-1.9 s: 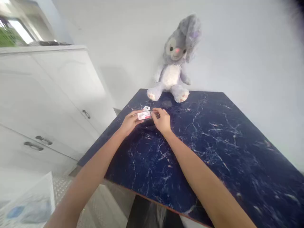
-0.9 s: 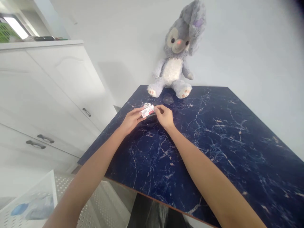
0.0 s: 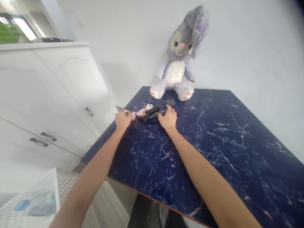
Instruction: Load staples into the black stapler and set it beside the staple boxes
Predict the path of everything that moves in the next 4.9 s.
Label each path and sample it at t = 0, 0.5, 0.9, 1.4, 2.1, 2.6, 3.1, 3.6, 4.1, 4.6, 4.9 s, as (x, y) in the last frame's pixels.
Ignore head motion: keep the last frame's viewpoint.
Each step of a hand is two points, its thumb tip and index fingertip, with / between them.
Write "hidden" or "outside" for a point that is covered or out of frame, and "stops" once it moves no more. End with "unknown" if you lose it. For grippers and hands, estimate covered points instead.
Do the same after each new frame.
left hand: (130, 114)/(131, 114) (144, 120)/(144, 112) (144, 120)/(144, 113) (140, 118)/(142, 116) (150, 123)/(149, 120) (140, 120)/(142, 117) (156, 126)/(160, 125) (163, 129)/(165, 129) (188, 138)/(191, 134) stops
right hand: (161, 114)/(166, 106) (163, 116)/(166, 108) (159, 117)/(158, 107) (161, 116)/(161, 108) (164, 115)/(163, 109) (161, 117)/(160, 110) (169, 117)/(167, 111) (212, 132)/(209, 124) (208, 136)/(207, 128) stops

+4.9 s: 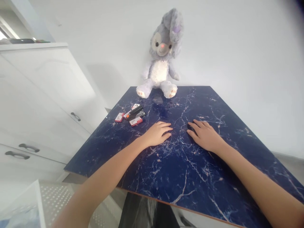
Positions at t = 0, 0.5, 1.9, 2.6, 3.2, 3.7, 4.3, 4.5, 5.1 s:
black stapler: (135, 113) (135, 113) (135, 113) (138, 112) (144, 114) (166, 131) (168, 133) stops
red and white staple box: (119, 117) (119, 117) hidden (137, 122) (141, 127) (154, 144) (157, 148) stops
red and white staple box: (136, 121) (136, 121) (136, 121) (148, 122) (152, 124) (168, 146) (171, 150) stops
red and white staple box: (127, 114) (127, 114) (127, 114) hidden hidden hidden (156, 129) stops
small white box with black print: (136, 106) (136, 106) (136, 106) (137, 106) (144, 108) (165, 123) (167, 125) stops
left hand: (171, 134)/(174, 131) (171, 135)/(174, 130) (121, 115)/(122, 114) (132, 109)/(134, 108) (139, 107)/(143, 107) (160, 123)/(165, 122) (157, 134)/(162, 125) (157, 134)/(161, 125) (153, 134)/(157, 125)
right hand: (189, 131)/(189, 123) (189, 131)/(188, 123) (189, 131)/(189, 124) (189, 130)/(189, 123) (189, 130)/(189, 123) (187, 133)/(184, 124) (178, 139)/(177, 137) (178, 139)/(176, 135) (192, 137)/(190, 134)

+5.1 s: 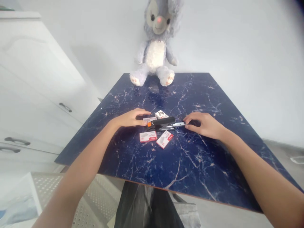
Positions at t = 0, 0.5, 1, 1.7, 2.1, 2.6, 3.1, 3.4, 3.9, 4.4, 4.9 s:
red and white staple box: (165, 139) (165, 139) (166, 142) (176, 131) (179, 121) (169, 122) (159, 116) (159, 118) (163, 119) (163, 120) (157, 113)
left hand: (146, 123)/(151, 114) (144, 121)/(149, 115) (141, 123)/(150, 119) (148, 117)/(157, 115) (162, 130)/(174, 127) (158, 122)/(167, 117) (151, 112)/(156, 109) (150, 112)/(156, 109) (153, 114)/(161, 112) (154, 115)/(160, 113) (150, 111)/(153, 107)
right hand: (186, 125)/(184, 123) (180, 129)/(184, 129) (170, 145)/(169, 144) (173, 135)/(176, 120) (177, 124)/(184, 120) (178, 122)/(179, 125) (182, 118)/(179, 110) (177, 124)/(175, 121) (176, 122)/(175, 122) (177, 122)/(175, 124) (191, 111)/(193, 113)

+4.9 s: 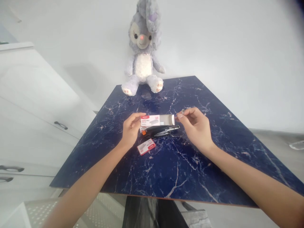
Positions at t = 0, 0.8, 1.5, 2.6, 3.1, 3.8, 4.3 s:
black stapler: (156, 131) (156, 131) (156, 131) (159, 129) (159, 129) (158, 129) (163, 126)
red and white staple box: (146, 146) (146, 146) (146, 146) (146, 146) (146, 146) (146, 146) (165, 149)
red and white staple box: (151, 121) (160, 123) (168, 144) (169, 148) (169, 148) (169, 148) (181, 154)
left hand: (143, 120)/(145, 116) (152, 125)/(155, 119) (161, 144)/(167, 140) (155, 134)/(158, 125) (155, 133)/(159, 125) (153, 137)/(156, 124) (164, 137)/(164, 123)
right hand: (180, 116)/(182, 118) (173, 121)/(177, 122) (183, 110)/(180, 109) (170, 131)/(167, 128) (172, 130)/(169, 128) (175, 135)/(167, 115) (174, 128)/(172, 106)

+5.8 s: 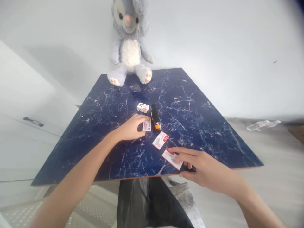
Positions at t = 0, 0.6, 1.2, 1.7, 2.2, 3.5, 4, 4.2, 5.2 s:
red and white staple box: (161, 140) (162, 145) (159, 134) (146, 127) (149, 128) (150, 129) stops
red and white staple box: (172, 158) (161, 165) (164, 136) (146, 121) (148, 122) stops
red and white staple box: (147, 125) (147, 127) (147, 125) (144, 130) (149, 130) stops
left hand: (145, 131)/(153, 120) (145, 131)/(152, 122) (145, 133)/(149, 113) (144, 135)/(144, 108) (150, 134)/(149, 108) (150, 133)/(151, 109) (150, 132)/(150, 108) (148, 122)/(147, 105) (144, 115)/(146, 105)
right hand: (185, 169)/(175, 164) (161, 173)/(162, 168) (160, 139)/(168, 136) (148, 120)/(151, 111) (154, 115)/(159, 120) stops

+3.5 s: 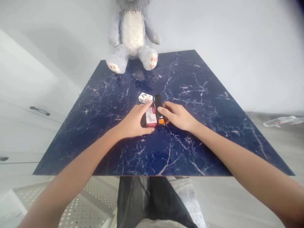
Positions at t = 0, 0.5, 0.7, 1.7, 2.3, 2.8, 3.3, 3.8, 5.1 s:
black stapler: (160, 110) (159, 110) (160, 110) (159, 111) (166, 106) (220, 78) (219, 84) stops
red and white staple box: (152, 124) (152, 124) (151, 125) (151, 125) (158, 119) (206, 92) stops
red and white staple box: (151, 116) (151, 115) (151, 117) (151, 117) (158, 111) (207, 86) stops
red and white staple box: (152, 126) (152, 126) (151, 128) (151, 128) (158, 122) (207, 95) (207, 97) stops
small white box with black print: (145, 98) (145, 98) (147, 99) (150, 104) (156, 100) (206, 80) (203, 81) stops
left hand: (152, 129)/(154, 101) (151, 127)/(152, 99) (149, 116)/(148, 95) (145, 107)/(148, 96) (157, 124)/(154, 91) (208, 100)/(207, 72) (177, 81)/(175, 80) (128, 82)/(129, 91) (154, 89)/(150, 91)
right hand: (159, 108)/(165, 114) (158, 108)/(164, 114) (158, 108)/(164, 114) (158, 108)/(164, 115) (167, 101)/(167, 105) (217, 79)/(214, 85) (247, 73)/(240, 79) (167, 82)/(166, 88) (151, 84)/(152, 92)

